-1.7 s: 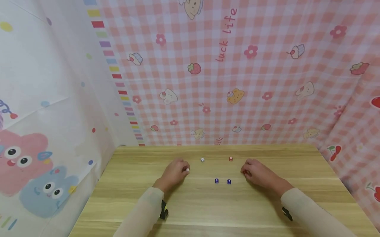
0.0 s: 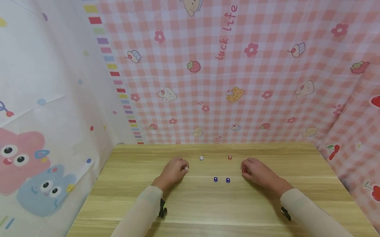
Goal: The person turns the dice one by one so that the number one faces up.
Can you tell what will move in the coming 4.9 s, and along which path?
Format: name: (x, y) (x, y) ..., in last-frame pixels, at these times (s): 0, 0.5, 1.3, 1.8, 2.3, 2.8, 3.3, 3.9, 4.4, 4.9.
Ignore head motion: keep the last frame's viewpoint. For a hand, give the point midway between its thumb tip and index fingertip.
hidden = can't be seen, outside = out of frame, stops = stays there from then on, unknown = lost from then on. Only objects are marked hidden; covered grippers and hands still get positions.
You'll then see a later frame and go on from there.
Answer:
red die: (243, 170) (244, 171) (244, 170) (245, 171) (244, 170) (244, 171) (244, 170) (245, 170) (242, 175) (239, 179)
right hand: (239, 170) (240, 170) (240, 169) (240, 169) (240, 169) (241, 169) (241, 169) (241, 169) (237, 173) (235, 178)

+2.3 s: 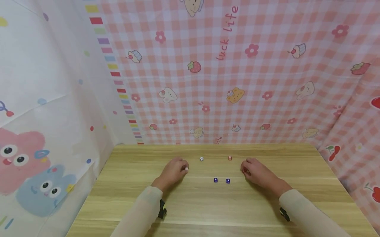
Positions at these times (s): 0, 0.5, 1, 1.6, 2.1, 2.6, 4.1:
red die: (244, 170) (244, 171) (244, 171) (246, 171) (242, 175) (239, 180) (240, 181)
right hand: (241, 170) (241, 170) (241, 169) (241, 169) (237, 174) (235, 179) (232, 163)

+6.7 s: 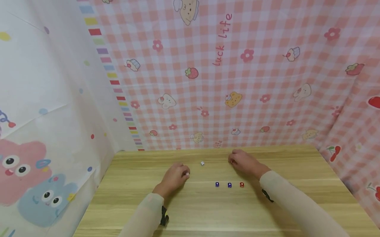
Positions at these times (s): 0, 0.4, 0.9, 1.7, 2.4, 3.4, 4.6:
red die: (232, 161) (232, 161) (233, 162) (234, 162) (235, 162) (249, 178) (253, 184)
right hand: (228, 160) (228, 160) (229, 161) (229, 161) (230, 162) (244, 177) (248, 182)

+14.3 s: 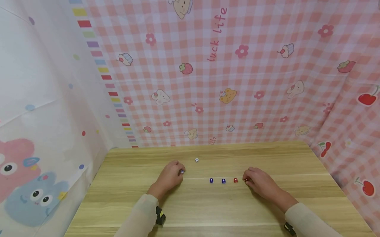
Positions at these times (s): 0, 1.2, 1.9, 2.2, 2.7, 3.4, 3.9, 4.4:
white die: (182, 172) (183, 172) (183, 172) (183, 172) (190, 176) (200, 180) stops
left hand: (182, 170) (183, 170) (184, 170) (184, 171) (190, 174) (199, 178) stops

